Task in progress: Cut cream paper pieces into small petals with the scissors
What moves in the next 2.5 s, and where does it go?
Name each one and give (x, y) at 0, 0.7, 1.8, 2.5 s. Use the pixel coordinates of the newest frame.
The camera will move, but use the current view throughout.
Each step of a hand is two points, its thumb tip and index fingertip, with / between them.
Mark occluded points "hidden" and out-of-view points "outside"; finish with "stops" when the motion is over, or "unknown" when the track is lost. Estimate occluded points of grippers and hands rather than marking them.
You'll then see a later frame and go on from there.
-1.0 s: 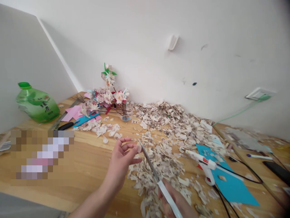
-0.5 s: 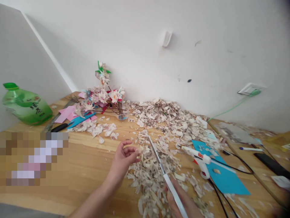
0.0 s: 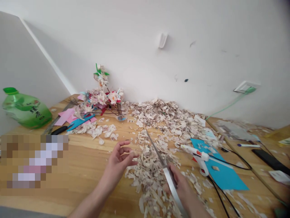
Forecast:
large silver scissors: (166, 169) (155, 171) (155, 172) (156, 173)
small cream paper piece: (136, 154) (132, 154) (131, 156) (130, 158)
left hand: (136, 152)/(130, 144) (131, 156)/(125, 146) stops
right hand: (162, 181)/(163, 173) (158, 190)/(158, 167) (159, 191)/(159, 180) (161, 193)/(161, 182)

